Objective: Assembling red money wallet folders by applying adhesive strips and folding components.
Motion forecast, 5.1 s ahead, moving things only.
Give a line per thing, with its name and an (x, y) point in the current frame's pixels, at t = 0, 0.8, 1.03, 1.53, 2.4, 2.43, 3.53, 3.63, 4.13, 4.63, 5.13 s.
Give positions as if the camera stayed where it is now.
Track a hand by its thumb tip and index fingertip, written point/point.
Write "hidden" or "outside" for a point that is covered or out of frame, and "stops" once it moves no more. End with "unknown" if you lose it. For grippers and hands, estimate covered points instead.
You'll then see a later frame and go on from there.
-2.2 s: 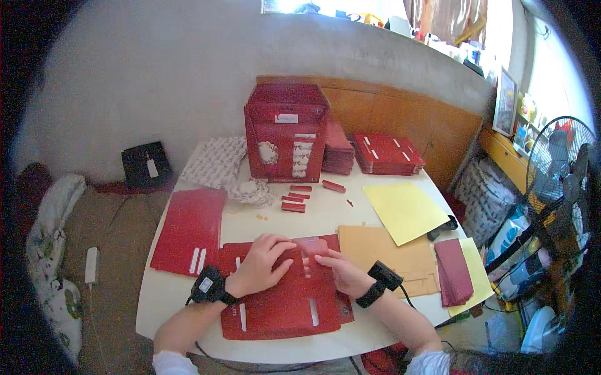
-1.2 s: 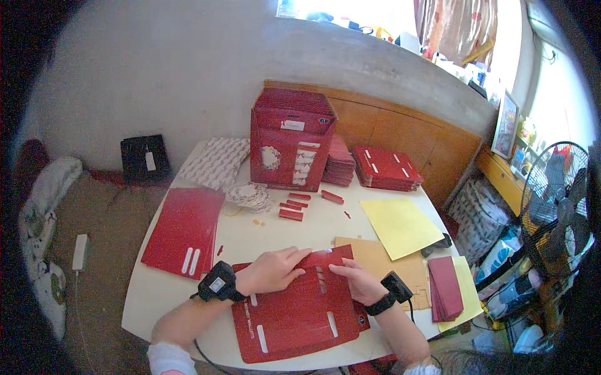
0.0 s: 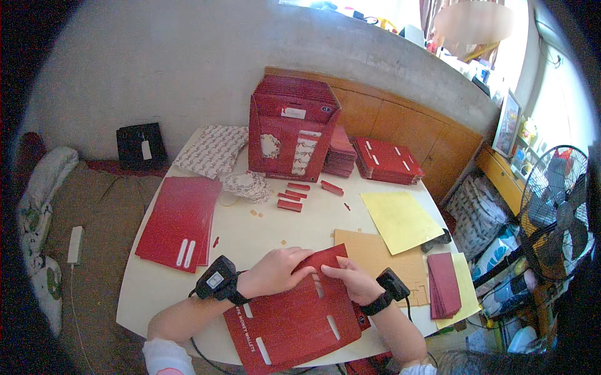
red money wallet folder: (292, 310) (292, 297) (291, 294) (299, 296) (297, 310) (297, 310) (298, 312) (300, 312) (297, 313) (301, 311) (319, 273)
left hand: (311, 270)/(311, 253) (292, 261)/(299, 244) (289, 256)/(293, 241) (295, 260)/(300, 243) (308, 268)/(313, 251) (308, 268)/(312, 252) (307, 267)/(311, 255) (308, 267)/(313, 254) (308, 268)/(314, 255) (307, 269)/(314, 253) (269, 222)/(267, 227)
right hand: (323, 267)/(316, 267) (336, 253)/(327, 251) (335, 256)/(330, 254) (342, 257)/(330, 252) (326, 263)/(317, 262) (325, 263)/(317, 261) (323, 262)/(317, 263) (325, 263)/(319, 263) (326, 266)/(319, 264) (329, 262)/(324, 261) (363, 240)/(358, 237)

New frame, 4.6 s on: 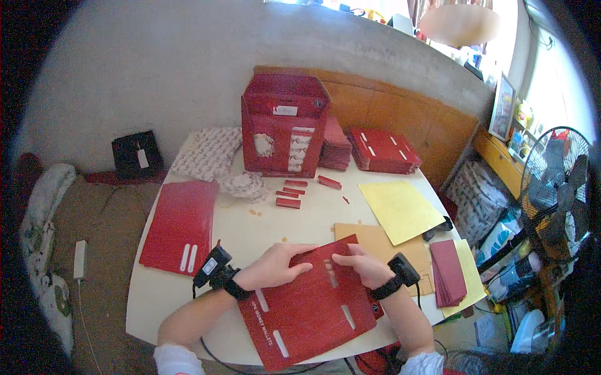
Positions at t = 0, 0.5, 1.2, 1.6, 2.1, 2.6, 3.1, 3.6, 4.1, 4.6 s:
red money wallet folder: (307, 307) (323, 267) (324, 266) (324, 272) (337, 278) (340, 289) (342, 296) (345, 302) (345, 303) (323, 313)
left hand: (311, 264)/(316, 248) (269, 221)/(268, 225) (271, 219)/(287, 220) (269, 227)/(294, 232) (296, 236)/(307, 241) (301, 255)/(314, 254) (306, 261)/(314, 263) (312, 266)/(319, 267) (294, 250)/(295, 256) (293, 261)/(293, 260)
right hand: (332, 256)/(327, 255) (364, 232)/(359, 229) (372, 227)/(365, 225) (369, 232)/(361, 230) (376, 216)/(375, 209) (326, 250)/(321, 239) (327, 258)/(324, 247) (329, 262)/(328, 255) (327, 260)/(326, 254) (318, 267)/(312, 259)

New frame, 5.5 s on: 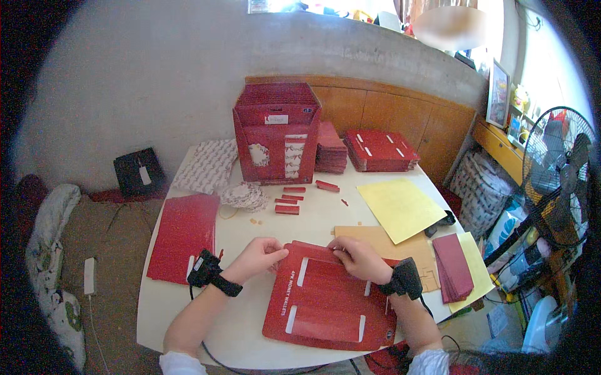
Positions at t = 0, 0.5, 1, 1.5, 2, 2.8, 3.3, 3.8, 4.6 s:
red money wallet folder: (331, 298) (322, 304) (344, 307) (341, 296) (339, 292) (335, 297) (333, 299) (332, 306) (324, 304)
left hand: (287, 252)/(285, 255) (284, 247)/(289, 250) (307, 266)/(321, 267) (290, 257)/(315, 260) (287, 252)/(304, 258) (278, 252)/(299, 259) (298, 255)/(297, 242) (297, 266)/(299, 260) (289, 261)/(288, 260)
right hand: (337, 252)/(332, 247) (331, 258)/(326, 251) (334, 256)/(322, 252) (343, 255)/(338, 243) (341, 257)/(337, 238) (336, 259)/(332, 245) (333, 261)/(329, 250) (329, 266)/(325, 256) (343, 267)/(340, 255)

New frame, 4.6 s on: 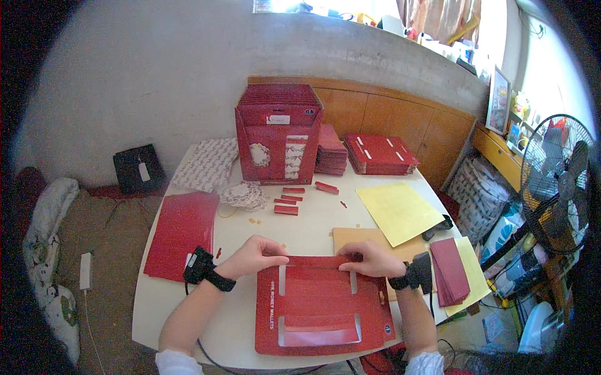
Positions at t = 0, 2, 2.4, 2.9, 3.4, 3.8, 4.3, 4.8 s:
red money wallet folder: (321, 305) (311, 330) (326, 317) (328, 312) (322, 310) (316, 321) (301, 329) (305, 317)
left hand: (287, 261)/(286, 261) (302, 287)/(293, 288) (289, 280)/(281, 282) (277, 276)/(270, 278) (272, 269)/(264, 272) (284, 278)/(279, 279) (301, 286)/(295, 286) (286, 274)/(280, 274)
right hand: (340, 268)/(337, 256) (334, 275)/(336, 277) (353, 264)/(354, 266) (356, 258)/(360, 262) (355, 257)/(355, 260) (346, 262)/(348, 265) (329, 282)/(331, 282) (337, 269)/(338, 270)

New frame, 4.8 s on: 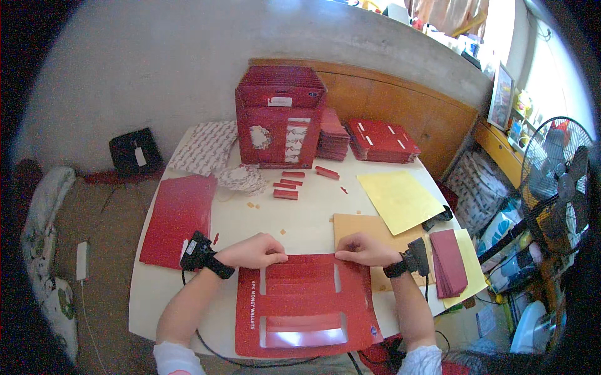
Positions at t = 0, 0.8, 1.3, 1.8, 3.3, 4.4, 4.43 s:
red money wallet folder: (303, 305) (292, 316) (304, 308) (313, 298) (311, 285) (310, 279) (312, 276)
left hand: (285, 260)/(279, 260) (301, 267)/(297, 265) (287, 259)/(284, 258) (275, 250)/(270, 251) (263, 238)/(259, 241) (271, 227)/(272, 228) (272, 225)/(275, 224)
right hand: (337, 257)/(337, 258) (323, 268)/(325, 268) (336, 257)/(336, 257) (344, 245)/(344, 247) (353, 236)/(353, 236) (356, 234)/(356, 239) (358, 232)/(358, 238)

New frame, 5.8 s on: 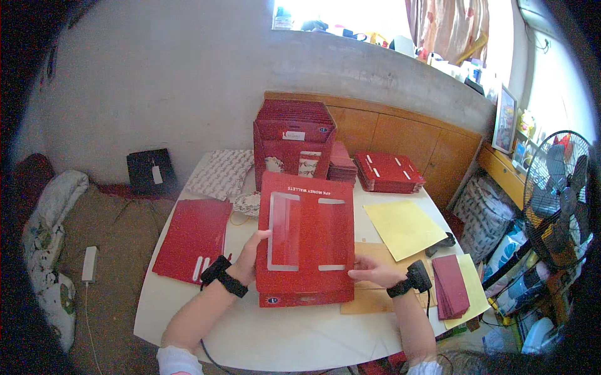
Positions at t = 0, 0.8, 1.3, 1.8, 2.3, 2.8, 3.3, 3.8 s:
red money wallet folder: (306, 239) (306, 289) (312, 297) (329, 249) (312, 271) (317, 282) (314, 276) (313, 273)
left hand: (269, 229)/(287, 232) (283, 274)/(296, 274) (295, 272)/(305, 278) (268, 253)/(279, 233) (307, 306)/(326, 266) (322, 324)/(335, 282) (339, 321)/(334, 278) unknown
right hand: (347, 275)/(336, 259) (370, 239)/(371, 236) (345, 261)/(347, 246) (389, 233)/(396, 228) (373, 283)/(374, 281) (377, 306)/(375, 301) (358, 285)/(366, 281) (356, 282)/(366, 276)

